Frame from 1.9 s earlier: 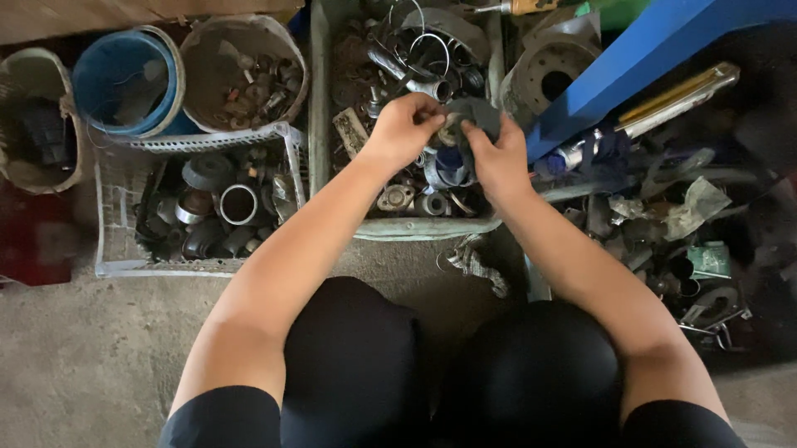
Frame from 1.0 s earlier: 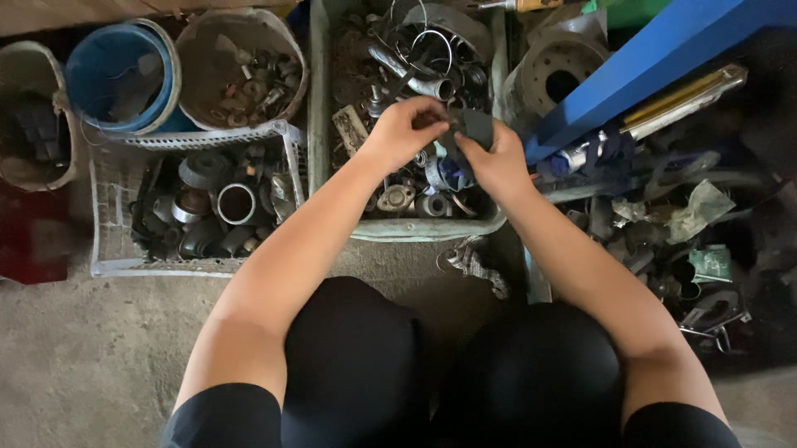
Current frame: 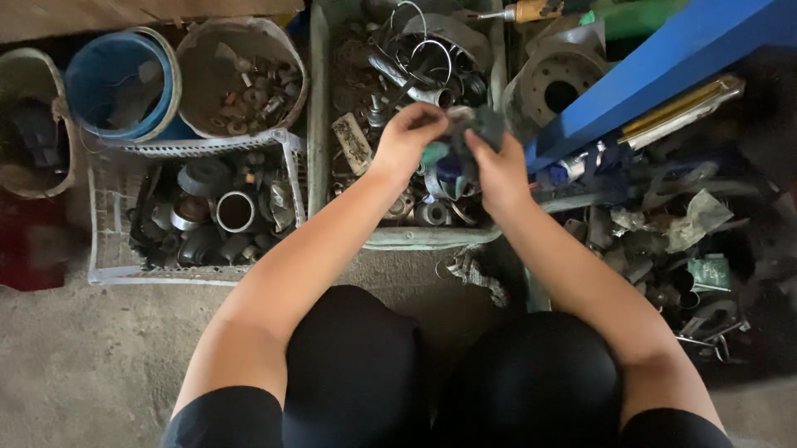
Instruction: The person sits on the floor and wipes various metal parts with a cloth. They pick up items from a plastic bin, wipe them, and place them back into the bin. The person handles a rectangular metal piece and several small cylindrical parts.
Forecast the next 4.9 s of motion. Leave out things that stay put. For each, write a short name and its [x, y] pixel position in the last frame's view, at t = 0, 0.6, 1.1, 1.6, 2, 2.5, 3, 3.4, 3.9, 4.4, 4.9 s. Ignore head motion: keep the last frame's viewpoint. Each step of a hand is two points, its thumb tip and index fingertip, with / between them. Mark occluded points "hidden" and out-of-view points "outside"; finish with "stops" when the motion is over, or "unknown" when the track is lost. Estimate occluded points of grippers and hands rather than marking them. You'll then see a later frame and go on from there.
small round metal part: [458, 118] [454, 128] [461, 121] [461, 136] [458, 134] [447, 147] [430, 148] [452, 144] stops
left hand: [444, 122]/[445, 118] [453, 134]/[448, 132] [442, 132]/[440, 128] [450, 144]/[444, 142] [443, 139]/[440, 138] [433, 148]/[428, 149] [405, 156]/[401, 147] [365, 187]/[366, 169] [359, 190]/[354, 177] [374, 193]/[358, 176] [370, 190]/[352, 175]
right hand: [470, 135]/[470, 127] [474, 132]/[470, 133] [462, 141]/[460, 135] [468, 139]/[465, 136] [463, 145]/[462, 139] [485, 133]/[485, 130] [495, 128]/[493, 121] [487, 132]/[488, 127] [481, 128]/[480, 122] [480, 133]/[481, 124] [477, 134]/[474, 128]

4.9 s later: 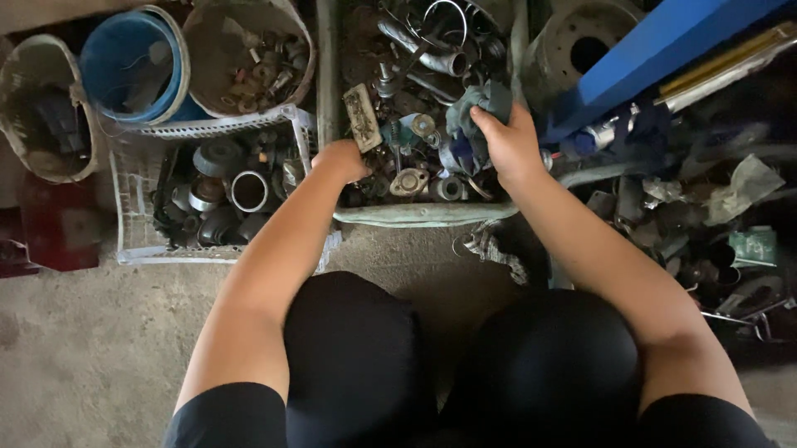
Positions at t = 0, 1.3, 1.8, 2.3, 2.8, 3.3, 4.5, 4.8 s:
dark grey-green cloth: [478, 109] [483, 109] [481, 120] [481, 131] [484, 138] [478, 134] [472, 127] [479, 121]
oval metal flange cap: [407, 182] [397, 154] [410, 163] stops
large dark metal ring: [481, 185] [481, 185] [481, 185] [481, 185] [481, 185] [481, 185] [493, 213] [466, 200]
left hand: [371, 171]/[354, 156] [399, 146]/[397, 141] [396, 140]/[394, 128] [428, 196]/[431, 185] [436, 230]/[440, 205] [407, 208]/[418, 206] [459, 212]/[469, 206] [433, 187]/[438, 179]
right hand: [474, 110]/[472, 103] [477, 115]/[477, 106] [474, 125]/[474, 112] [474, 137]/[485, 123] [476, 142]/[496, 136] [470, 139]/[491, 138] [462, 134]/[480, 120] [471, 128]/[486, 119]

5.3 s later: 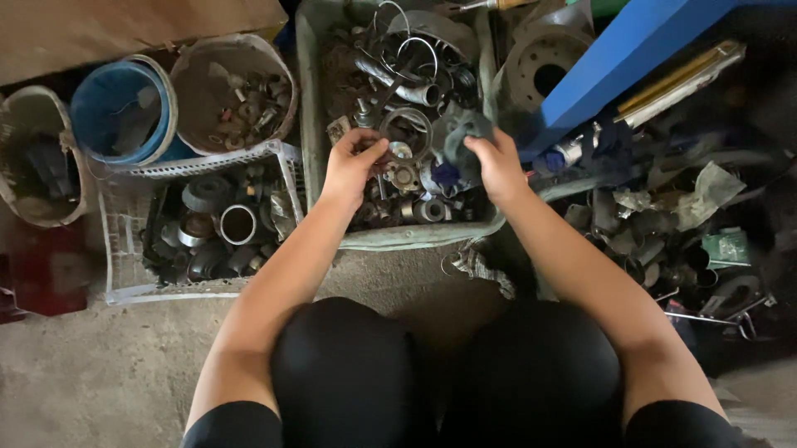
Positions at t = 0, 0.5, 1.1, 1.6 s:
dark grey-green cloth: [462, 136] [451, 147] [440, 160] [436, 163]
large dark metal ring: [406, 133] [408, 144] [396, 162] [407, 172]
left hand: [385, 144]/[382, 139] [402, 151]/[401, 148] [401, 165]/[398, 151] [413, 178]/[412, 164]
right hand: [469, 140]/[462, 132] [451, 145]/[443, 141] [441, 167]/[444, 156] [436, 182]/[433, 164]

